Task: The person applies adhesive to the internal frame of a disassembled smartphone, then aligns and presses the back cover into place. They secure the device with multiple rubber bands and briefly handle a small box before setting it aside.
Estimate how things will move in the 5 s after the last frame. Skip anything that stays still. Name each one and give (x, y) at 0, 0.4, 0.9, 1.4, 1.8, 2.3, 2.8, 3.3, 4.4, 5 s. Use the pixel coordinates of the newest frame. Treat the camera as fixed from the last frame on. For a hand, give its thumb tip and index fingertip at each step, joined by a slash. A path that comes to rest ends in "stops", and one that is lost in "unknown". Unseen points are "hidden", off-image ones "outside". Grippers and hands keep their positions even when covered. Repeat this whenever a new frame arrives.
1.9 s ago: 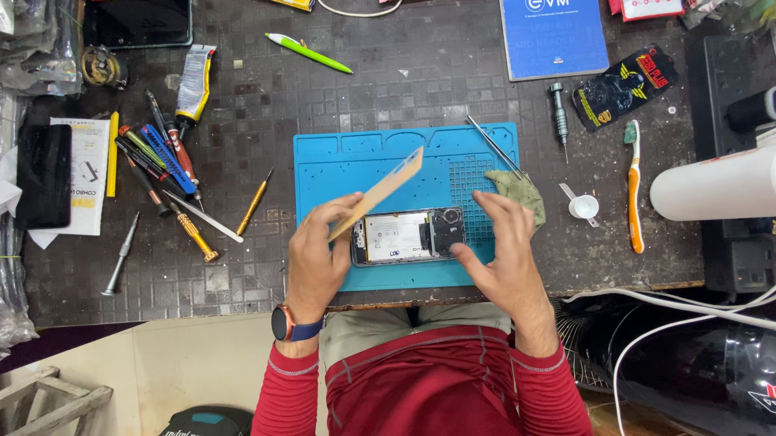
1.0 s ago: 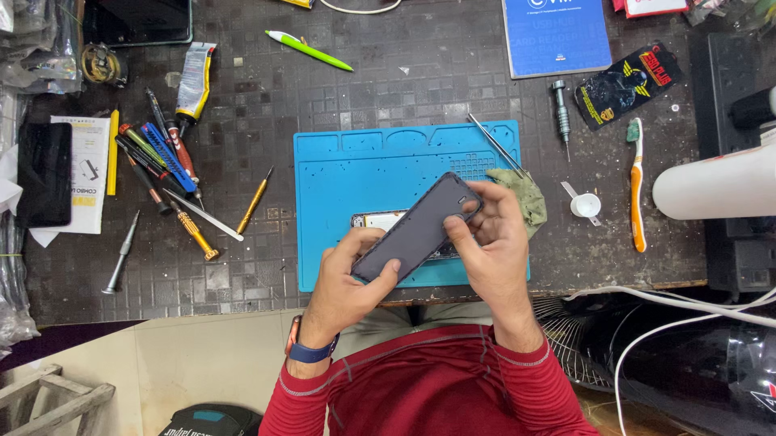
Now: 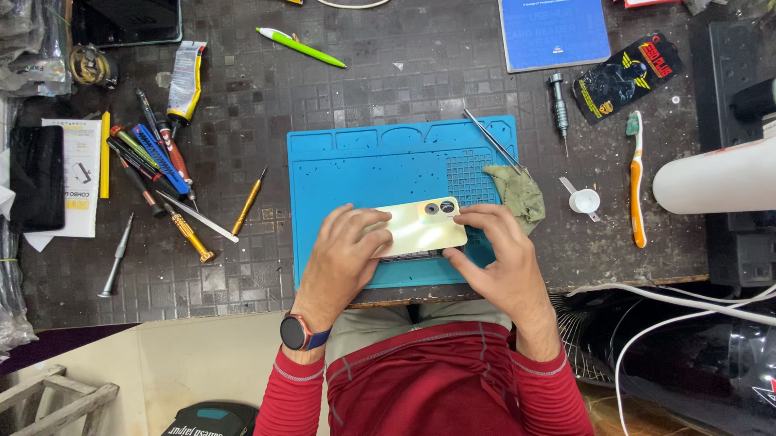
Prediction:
left hand: (384, 248)/(385, 236) (383, 255)/(389, 244) (374, 250)/(388, 241) (377, 265)/(387, 228) (392, 265)/(384, 206) (389, 263)/(384, 206) (389, 263)/(382, 206) (392, 262)/(391, 215) stops
right hand: (449, 252)/(460, 219) (448, 258)/(456, 223) (444, 263)/(451, 198) (444, 263)/(450, 201) (442, 260)/(448, 200) (442, 261)/(443, 205) (444, 261)/(444, 205) (444, 257)/(449, 201) stops

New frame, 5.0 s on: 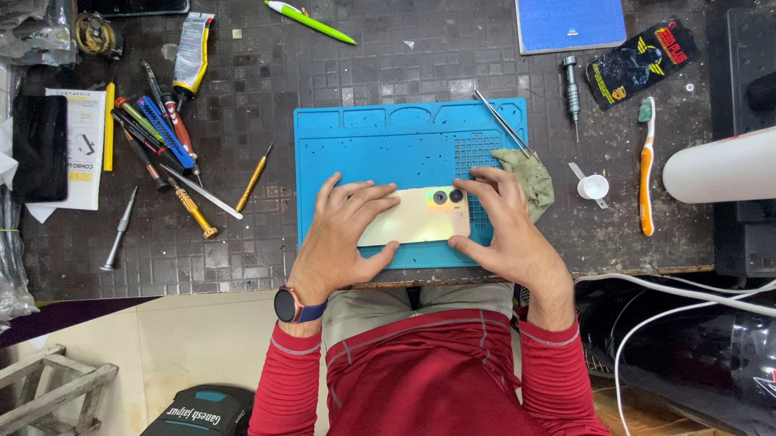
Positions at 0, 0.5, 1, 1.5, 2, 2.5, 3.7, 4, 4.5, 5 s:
peach-gold phone back cover: (411, 216) (412, 217) (413, 216) (413, 218) (425, 225) (469, 224) (451, 213) (447, 221) (444, 220) (421, 228)
smartphone with black screen: (411, 216) (412, 217) (412, 216) (413, 218) (425, 221) (469, 221) (453, 207) (447, 221) (444, 219) (421, 228)
left hand: (395, 245)/(395, 201) (399, 246)/(397, 204) (398, 245)/(396, 205) (418, 231)/(404, 183) (420, 216)/(412, 204) (449, 226)/(438, 209) (421, 205)/(426, 187) (427, 199)/(430, 179) (418, 195)/(420, 178) (438, 218)/(432, 187)
right hand: (452, 244)/(459, 184) (454, 244)/(461, 183) (455, 245)/(461, 180) (454, 247)/(461, 183) (462, 238)/(468, 200) (490, 231)/(500, 217) (469, 214)/(455, 188) (482, 175)/(462, 169) (459, 206)/(453, 187) (437, 247)/(446, 232)

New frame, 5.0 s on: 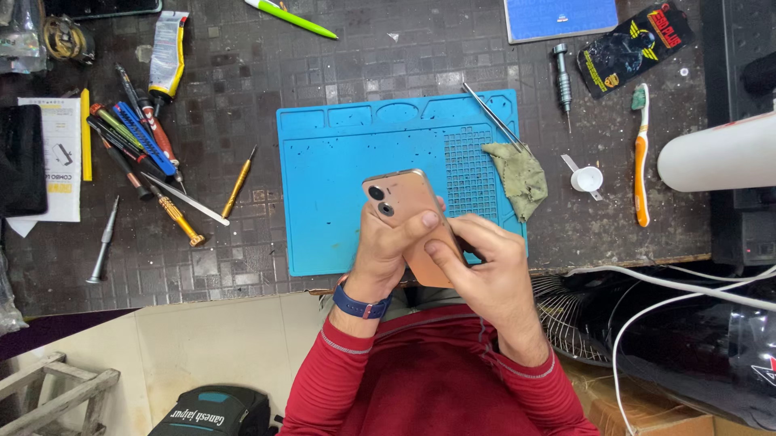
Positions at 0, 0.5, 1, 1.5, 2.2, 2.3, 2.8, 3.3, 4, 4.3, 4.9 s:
peach-gold phone back cover: (413, 226) (428, 218) (399, 216) (393, 210) (398, 204) (399, 204) (399, 198) (408, 193) hidden hidden hidden
smartphone with black screen: (413, 226) (428, 218) (399, 216) (393, 210) (398, 204) (399, 204) (399, 198) (408, 193) (430, 207) (444, 204) (452, 203)
left hand: (430, 216)/(424, 183) (420, 222)/(444, 160) (399, 208)/(387, 154) (397, 204)/(382, 156) (404, 195)/(394, 153) (404, 198)/(393, 151) (372, 162)/(396, 149) (381, 168)/(409, 146) (434, 175)/(417, 155) (433, 173)/(407, 149) (121, 132)/(105, 118)
right hand: (431, 245)/(439, 229) (470, 230)/(447, 237) (418, 279)/(444, 217) (425, 250)/(419, 222) (422, 250)/(411, 223) (424, 249)/(411, 224) (420, 247)/(414, 226) (428, 242)/(417, 227) (441, 222)/(447, 197) (456, 201)/(453, 188) (464, 203)/(461, 197)

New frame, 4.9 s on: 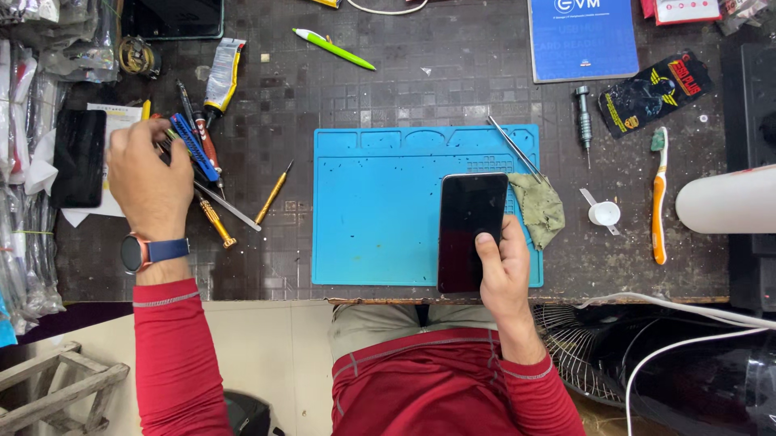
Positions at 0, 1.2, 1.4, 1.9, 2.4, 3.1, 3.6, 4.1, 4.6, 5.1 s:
smartphone with black screen: (470, 233) (469, 234) (472, 234) (476, 235) (414, 210) (406, 216) (421, 226) stops
yellow-green rubber band: hidden (260, 110) (357, 145) (458, 172) (458, 172) (454, 176) (459, 180) (461, 196) (466, 188) (482, 197)
left hand: (174, 143)/(162, 129) (252, 119)/(253, 107) (350, 151)/(349, 139) (491, 226)/(496, 202) (408, 187)/(434, 172) (402, 190)/(429, 175) (421, 206)/(455, 198) (423, 210)/(454, 195) (423, 218)/(458, 194) (416, 227)/(458, 198)
right hand: (482, 234)/(479, 227) (481, 236)/(479, 227) (485, 234)/(481, 227) (493, 235)/(486, 226) (504, 213)/(458, 227) (456, 195)/(458, 181) (464, 179)/(470, 183) (470, 190)/(468, 200) (473, 186)/(477, 197) (511, 180)/(492, 190)

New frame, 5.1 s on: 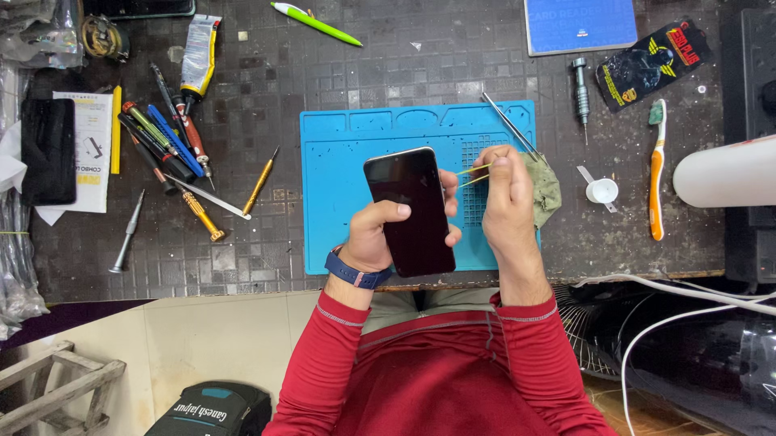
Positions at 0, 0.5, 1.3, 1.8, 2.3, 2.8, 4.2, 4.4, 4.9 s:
smartphone with black screen: (410, 212) (433, 224) (417, 213) (400, 202) (418, 218) (414, 215) (406, 209) (410, 221) (407, 214)
yellow-green rubber band: (472, 176) (492, 151) (419, 184) (399, 221) (450, 205) (470, 215) (421, 211) (428, 206) (415, 220)
left hand: (405, 210)/(447, 177) (433, 224)/(452, 182) (373, 176)/(445, 171) (385, 183)/(393, 177) (412, 192)/(414, 173) (410, 185)/(396, 157) (401, 180)/(403, 148) (405, 185)/(411, 156) (350, 159)/(395, 159)
right hand: (501, 157)/(482, 168) (549, 128)/(519, 125) (397, 260)/(415, 217) (402, 249)/(419, 270) (442, 217)/(459, 233) (485, 243)/(500, 267) (424, 275)/(408, 236) (425, 246)/(417, 220) (403, 287)/(407, 273)

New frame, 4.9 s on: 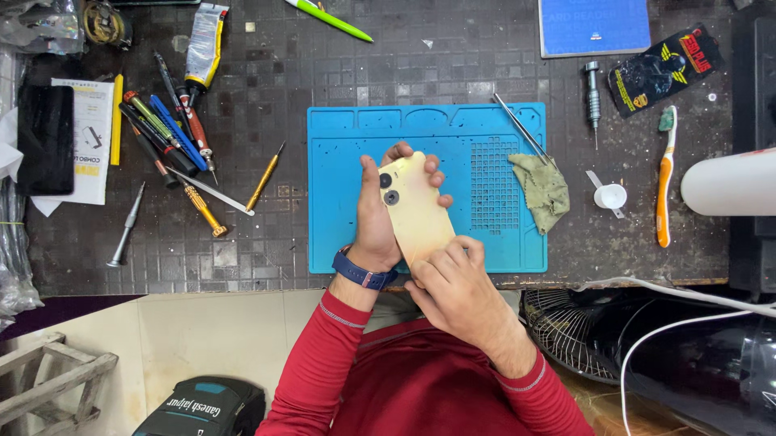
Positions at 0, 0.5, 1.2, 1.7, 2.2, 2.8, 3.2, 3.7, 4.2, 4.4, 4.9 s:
smartphone with black screen: (418, 213) (419, 212) (415, 219) (421, 214) (404, 199) (409, 203) (405, 205) (391, 196) (395, 178) (404, 189) (425, 205)
yellow-green rubber band: (427, 220) (426, 219) (408, 194) (424, 185) (429, 220) (430, 221) (433, 215) (419, 203) (397, 180) (400, 173) (426, 187)
left hand: (363, 155)/(409, 157) (370, 163)/(412, 149) (404, 196)/(429, 169) (419, 201)/(437, 173) (398, 184)/(416, 160) (400, 186)/(411, 163) (389, 185)/(393, 165) (372, 175)/(376, 164) (361, 154)/(385, 126) (359, 142)/(419, 131) (380, 157)/(416, 140)
right hand: (411, 287)/(416, 273) (417, 278)/(426, 272) (459, 272)/(466, 265) (511, 229)/(509, 236) (417, 269)/(425, 263) (429, 265)/(426, 263) (458, 258)/(451, 259) (426, 259)/(436, 227) (422, 276)/(428, 251) (449, 268)/(453, 258) (430, 262)/(449, 246)

